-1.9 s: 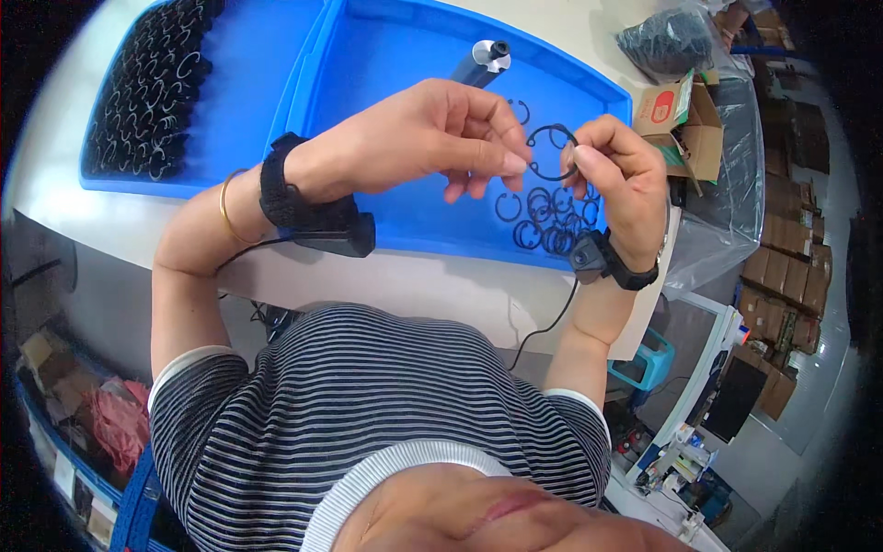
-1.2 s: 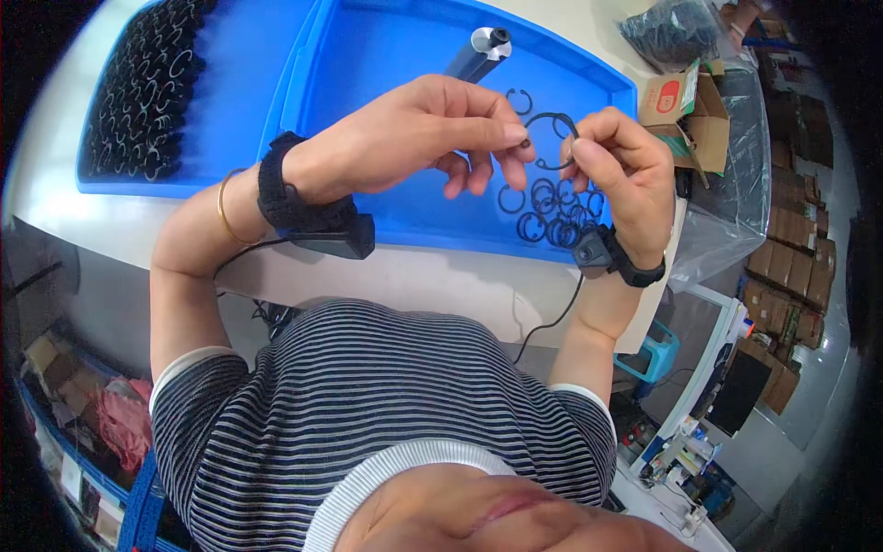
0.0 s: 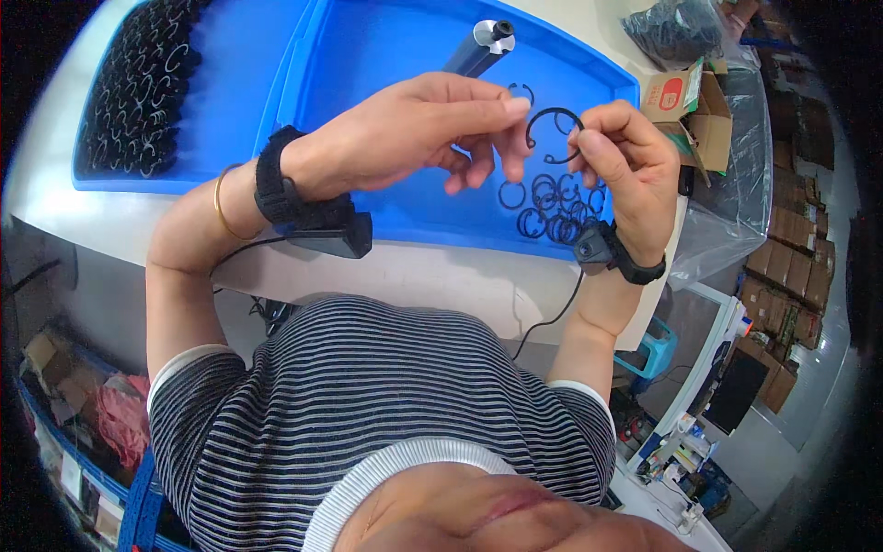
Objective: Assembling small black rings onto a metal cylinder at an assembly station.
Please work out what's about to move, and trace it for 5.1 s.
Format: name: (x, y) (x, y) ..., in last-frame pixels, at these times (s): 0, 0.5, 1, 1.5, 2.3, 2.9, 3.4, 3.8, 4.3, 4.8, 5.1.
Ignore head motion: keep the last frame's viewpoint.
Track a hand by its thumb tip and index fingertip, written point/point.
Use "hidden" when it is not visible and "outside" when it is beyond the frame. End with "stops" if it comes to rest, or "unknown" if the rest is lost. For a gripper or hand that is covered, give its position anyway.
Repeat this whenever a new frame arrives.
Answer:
black retaining ring: (555, 135) (547, 153) (559, 135) (539, 144) (511, 44) (496, 41) (494, 40) (491, 40) hidden hidden hidden
left hand: (525, 114)/(520, 152) (527, 141)/(516, 172) (517, 103)/(523, 140) (511, 181)/(555, 120) (482, 74)/(511, 22) (484, 55)/(495, 16) (477, 46)/(493, 13) (471, 50)/(497, 17) (467, 49)/(483, 3) (421, 27)/outside (409, 22)/outside
right hand: (578, 136)/(569, 135) (564, 144)/(568, 112) (582, 137)/(592, 96) (559, 145)/(565, 101) (575, 140)/(591, 77) (576, 151)/(588, 87) (569, 155)/(576, 98) (565, 156)/(570, 100) (591, 140)/(595, 88) (539, 89)/(544, 66) (537, 90)/(532, 36)

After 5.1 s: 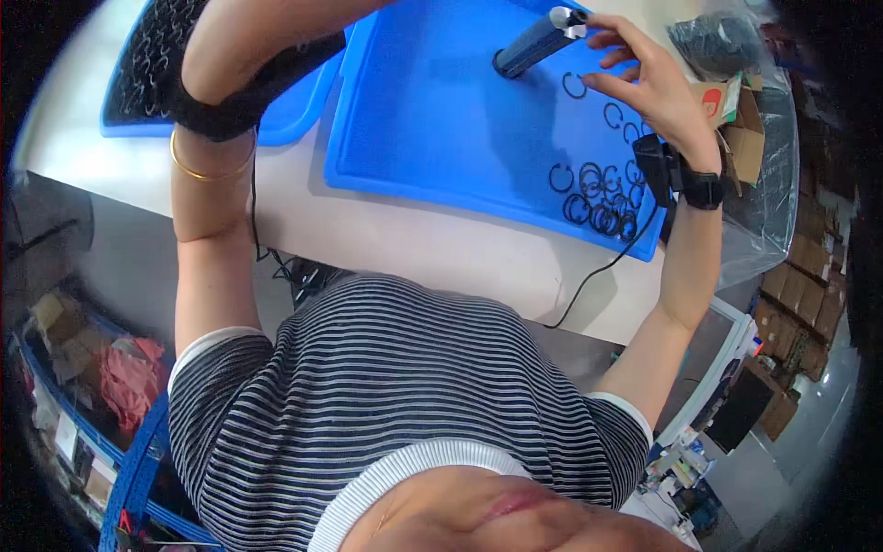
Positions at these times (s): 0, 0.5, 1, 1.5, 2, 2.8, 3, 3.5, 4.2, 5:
black retaining ring: (574, 86) (574, 84) (585, 127) (588, 142) (592, 138) (595, 121) (593, 115) (582, 114) (564, 20) (552, 19)
left hand: outside (496, 33)/outside (560, 128)/(557, 118) (571, 135)/(559, 149) (578, 134)/(570, 144) (566, 142)/(615, 89) (565, 140)/(615, 86) (555, 138)/(603, 91) (546, 34)/outside (531, 28)/outside
right hand: (589, 78)/(585, 28) (570, 88)/(586, 74) (593, 130)/(607, 90) (617, 124)/(603, 121) (616, 124)/(606, 118) (625, 134)/(633, 83) (618, 126)/(629, 78) (610, 128)/(622, 79) (658, 132)/(669, 84) (658, 139)/(665, 96)

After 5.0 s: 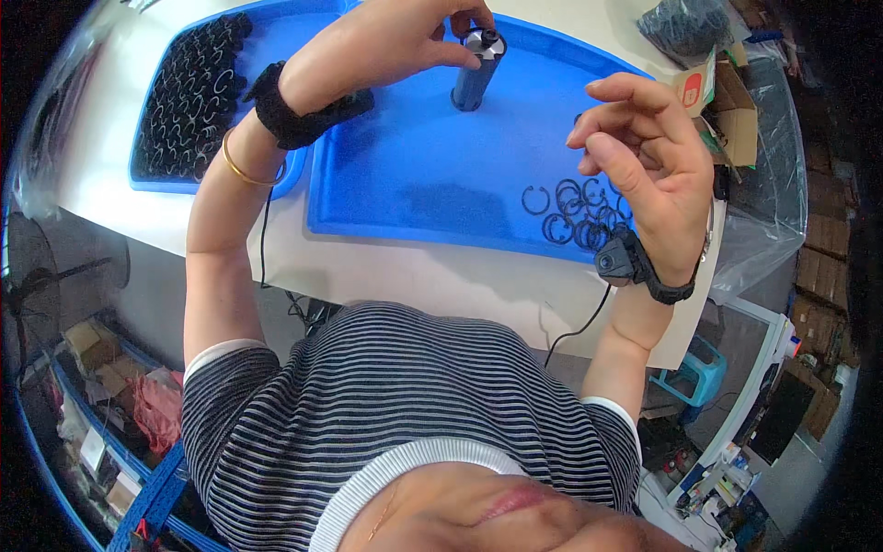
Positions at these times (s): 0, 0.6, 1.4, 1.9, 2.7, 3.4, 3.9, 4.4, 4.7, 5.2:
black retaining ring: hidden hidden hidden hidden (602, 199) (533, 147) (521, 139) (515, 146) (519, 150) (522, 136)
left hand: (466, 58)/(481, 22) (467, 58)/(482, 23) (466, 69)/(484, 25) (441, 75)/(451, 23) (444, 120)/(454, 58) (495, 157)/(505, 138) (499, 137)/(496, 150) (492, 136)/(491, 133) (487, 144)/(507, 124) (488, 168)/(533, 106)
right hand: (590, 135)/(593, 87) (583, 138)/(584, 91) (587, 140)/(587, 92) (664, 94)/(663, 60) (602, 200)/(605, 178) (542, 143)/(543, 133) (554, 131)/(544, 133) (544, 137)/(535, 144) (536, 143)/(530, 154) (551, 125)/(546, 140)

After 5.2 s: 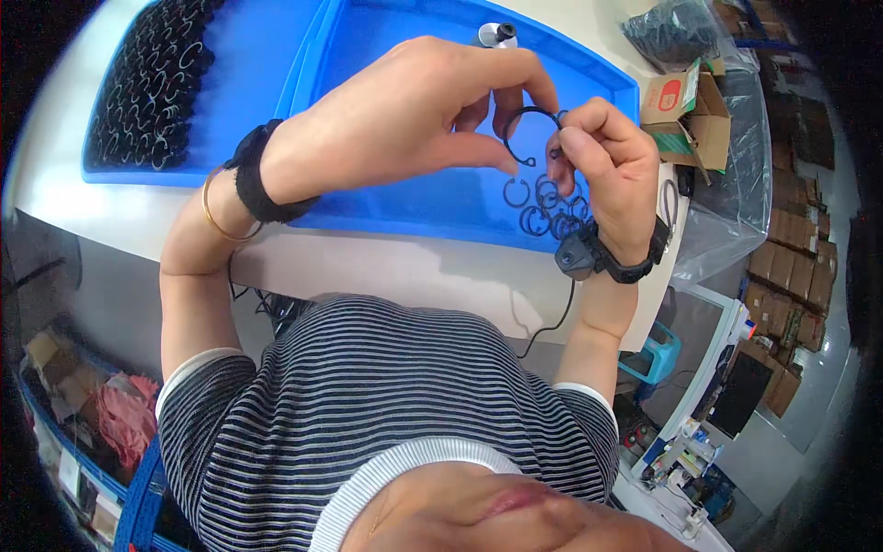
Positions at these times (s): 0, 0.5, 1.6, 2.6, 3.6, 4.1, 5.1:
black retaining ring: (533, 135) (523, 130) (500, 42) hidden hidden hidden hidden
black retaining ring: (578, 130) (578, 130) (578, 130) (578, 130) (555, 116) (549, 122) (521, 145)
left hand: (496, 164)/(549, 108) (498, 161)/(546, 106) (495, 57)/(516, 22) (436, 69)/(474, 16) (419, 159)/(471, 105) (455, 146)/(486, 112) (503, 145)/(488, 165)
right hand: (562, 128)/(553, 141) (553, 125)/(543, 138) (623, 155)/(618, 147) (665, 126)/(664, 104) (559, 143)/(566, 133) (548, 126)/(561, 116) (548, 133)/(545, 96)

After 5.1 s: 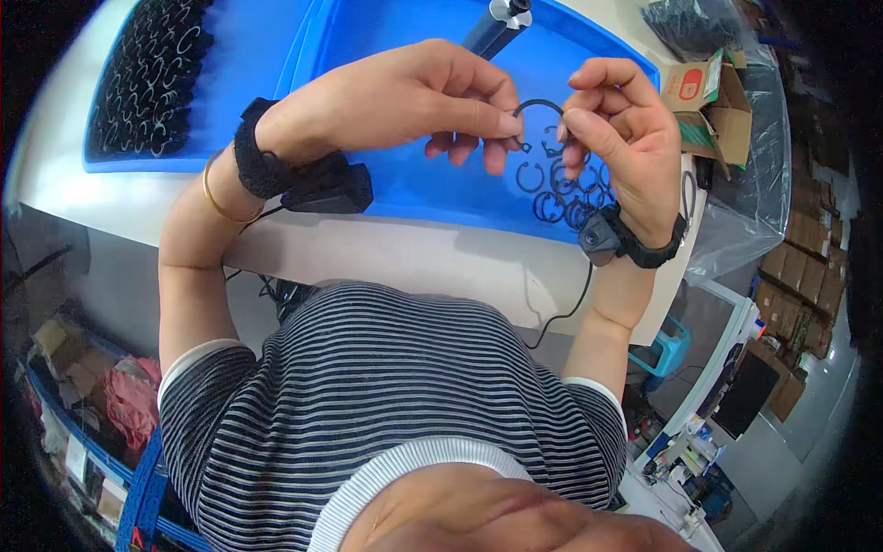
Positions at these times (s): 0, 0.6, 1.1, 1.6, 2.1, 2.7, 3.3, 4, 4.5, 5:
black retaining ring: (539, 127) (537, 127) (531, 118) (515, 12) (515, 17) (516, 19) hidden hidden hidden hidden
black retaining ring: (555, 139) (555, 139) (555, 139) (555, 139) (555, 139) (555, 139) (555, 139) (555, 139) (564, 141) (513, 164)
left hand: (521, 126)/(504, 147) (509, 151)/(553, 99) (494, 137)/(548, 91) (504, 27)/outside (495, 25)/outside (492, 29)/outside (478, 42)/outside (478, 114)/(507, 65) (498, 167)/(517, 121) (517, 146)/(502, 145)
right hand: (570, 115)/(567, 75) (566, 114)/(570, 72) (556, 120)/(561, 69) (599, 124)/(606, 71) (597, 132)/(600, 82) (594, 132)/(595, 85) (646, 111)/(649, 74) (561, 152)/(578, 126) (567, 144)/(575, 126) (530, 150)/(535, 107)

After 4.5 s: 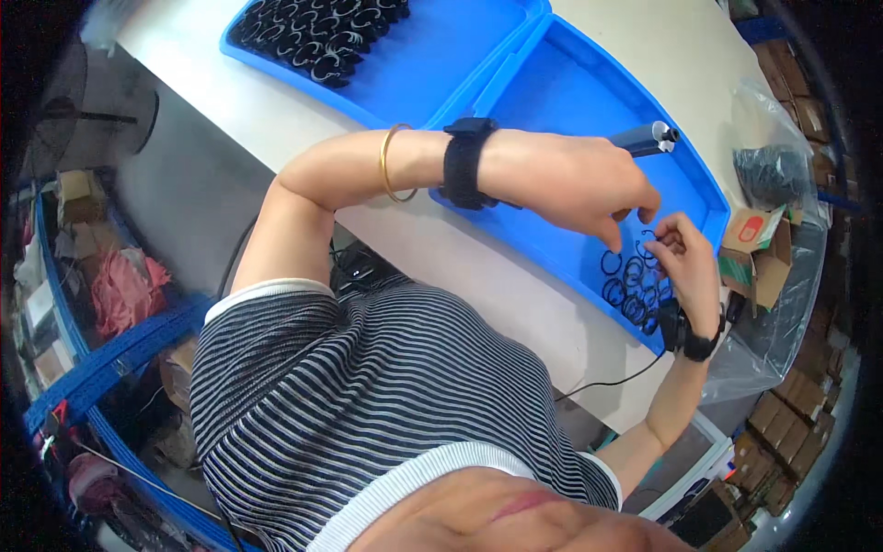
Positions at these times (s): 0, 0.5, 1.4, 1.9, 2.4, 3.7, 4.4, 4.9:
black retaining ring: (648, 244) (635, 248) (672, 240) (675, 240) (670, 235) (682, 145) (669, 143) hidden
left hand: (613, 245)/(635, 217) (634, 236)/(622, 230) (654, 225)/(638, 237) (652, 231)/(646, 235) (647, 229)/(664, 215) (655, 143)/(670, 116) (642, 142)/(663, 117) (645, 156)/(676, 116)
right hand: (648, 248)/(659, 236) (639, 242)/(653, 214) (681, 237)/(688, 206) (671, 247)/(676, 220) (676, 240)/(686, 202) (701, 254)/(718, 213) (694, 254)/(710, 212) (713, 239)/(720, 210)

